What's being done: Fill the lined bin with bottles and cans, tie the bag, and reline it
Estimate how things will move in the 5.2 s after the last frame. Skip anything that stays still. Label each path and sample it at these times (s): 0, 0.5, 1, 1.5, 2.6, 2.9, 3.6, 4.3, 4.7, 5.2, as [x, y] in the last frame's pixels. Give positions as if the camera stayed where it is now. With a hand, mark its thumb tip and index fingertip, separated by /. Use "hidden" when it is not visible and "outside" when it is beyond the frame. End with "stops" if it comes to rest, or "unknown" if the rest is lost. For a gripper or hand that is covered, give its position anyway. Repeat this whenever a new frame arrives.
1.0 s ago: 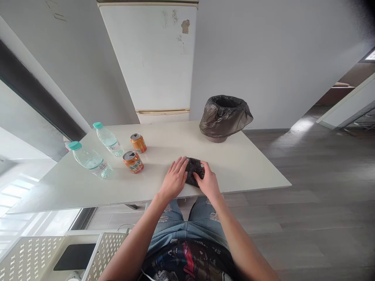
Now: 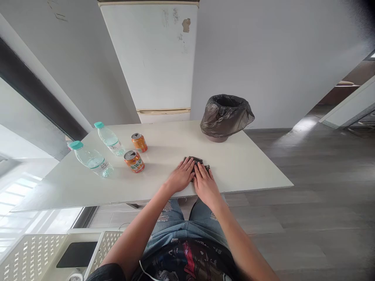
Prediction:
folded black trash bag: [195, 169] [195, 169] [195, 168] [195, 169] [195, 168] [195, 170] [193, 178] [195, 174] [200, 172] [231, 169]
left hand: [194, 168]/[196, 157] [194, 168]/[196, 157] [194, 168]/[196, 157] [194, 168]/[196, 157] [188, 165]/[192, 167] [189, 176]/[189, 171] [184, 183]/[187, 184] [191, 162]/[194, 162] [183, 158]/[186, 158] [179, 162]/[185, 161]
right hand: [196, 171]/[195, 160] [196, 172]/[196, 158] [196, 172]/[196, 160] [196, 172]/[196, 161] [194, 173]/[192, 163] [207, 176]/[201, 176] [200, 183]/[195, 180] [204, 167]/[198, 161] [190, 173]/[188, 162] [223, 164]/[221, 156]

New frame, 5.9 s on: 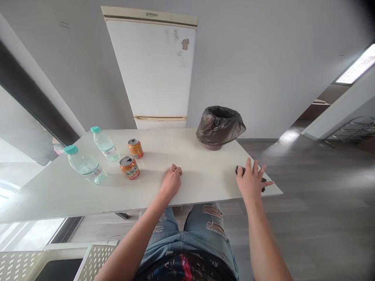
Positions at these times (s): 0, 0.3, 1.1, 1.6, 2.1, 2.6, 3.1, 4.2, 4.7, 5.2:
small mauve bin: [217, 130] [217, 130] [184, 144] [173, 143] stops
translucent black bin liner: [220, 126] [220, 126] [184, 137] [172, 138] [177, 140] stops
clear bottle with teal cap: [86, 165] [86, 165] [86, 165] [86, 165] [86, 165] [86, 165] [125, 93] [183, 130] stops
left hand: [175, 170]/[182, 170] [177, 170]/[182, 171] [178, 168]/[182, 171] [179, 169]/[182, 172] [171, 171]/[177, 167] [94, 149]/[71, 150] [136, 80]/[114, 74] [179, 127]/[182, 126] [167, 103]/[161, 103] [116, 123]/[105, 120]
right hand: [244, 160]/[249, 152] [227, 125]/[225, 117] [183, 130]/[179, 128] [183, 144]/[180, 129] [196, 157]/[194, 157] stops

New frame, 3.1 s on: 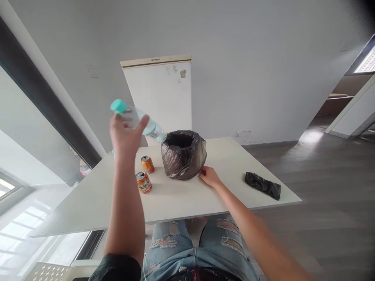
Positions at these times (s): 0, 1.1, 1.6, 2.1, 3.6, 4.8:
clear bottle with teal cap: [139, 122] [188, 143] [187, 145] [187, 145] hidden hidden
clear bottle with teal cap: [124, 163] [124, 163] [124, 163] [124, 163] [189, 129] [188, 147]
orange soda can: [144, 183] [144, 183] [144, 183] [144, 183] hidden [140, 168]
left hand: [147, 111]/[132, 109] [185, 141]/[187, 141] [172, 123]/[168, 122] [133, 143]/[124, 141] [190, 108]/[192, 112] [145, 164]/[135, 157]

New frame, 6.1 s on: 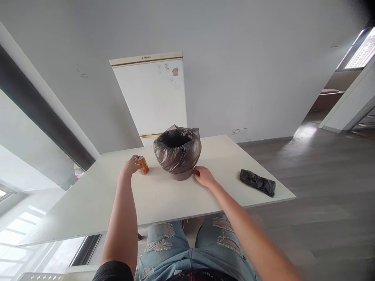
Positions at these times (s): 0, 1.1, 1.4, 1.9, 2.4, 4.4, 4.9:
translucent black bin liner: [178, 151] [178, 151] [179, 153] [170, 149] [166, 141] [179, 133] [177, 125]
orange soda can: [142, 165] [175, 144] [175, 144] [175, 144] hidden hidden hidden
left hand: [145, 159]/[140, 153] [157, 135]/[156, 144] [164, 159]/[169, 164] [146, 155]/[148, 158] [130, 150]/[136, 147] [152, 134]/[150, 133] [141, 116]/[142, 117]
right hand: [199, 170]/[197, 171] [199, 170]/[197, 170] [198, 167]/[197, 168] [198, 166]/[197, 167] [197, 167]/[197, 167] [206, 122]/[200, 117] [218, 108]/[219, 113]

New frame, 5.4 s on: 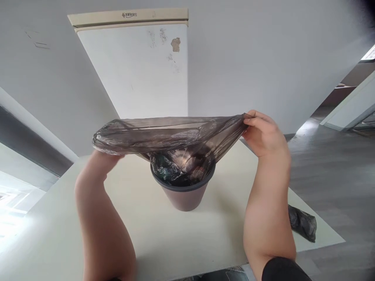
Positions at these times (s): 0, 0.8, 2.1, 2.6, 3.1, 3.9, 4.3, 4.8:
translucent black bin liner: [179, 145] [180, 154] [183, 163] [182, 161] [181, 161] [185, 162] [188, 163] [188, 166]
left hand: [130, 145]/[126, 137] [125, 116]/[140, 129] [184, 144]/[183, 139] [181, 143]/[180, 143] [182, 143]/[179, 141] [173, 148]/[179, 142] [185, 148]/[184, 145] [182, 146]/[184, 156]
right hand: [245, 116]/[252, 119] [215, 129]/[209, 128] [191, 134]/[182, 131] [187, 146]/[176, 134] [190, 143]/[193, 147] [184, 151]/[190, 137] [187, 135]/[194, 129] [192, 127]/[197, 131]

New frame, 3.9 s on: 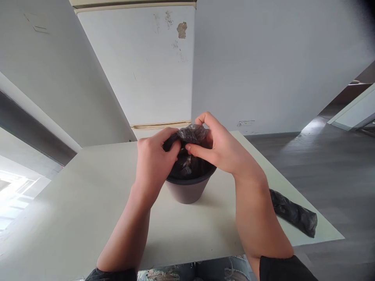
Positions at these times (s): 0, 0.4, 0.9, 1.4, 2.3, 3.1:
translucent black bin liner: [189, 152] [192, 154] [192, 157] [192, 163] [187, 158] [186, 157]
left hand: [177, 138]/[183, 133] [189, 139]/[188, 135] [187, 136]/[188, 147] [198, 136]/[183, 155] [187, 135]/[185, 140] [170, 130]/[165, 128]
right hand: [188, 141]/[195, 127] [192, 125]/[198, 120] [198, 116]/[203, 122] [190, 127]/[194, 132] [194, 140]/[202, 148] [215, 141]/[210, 141]

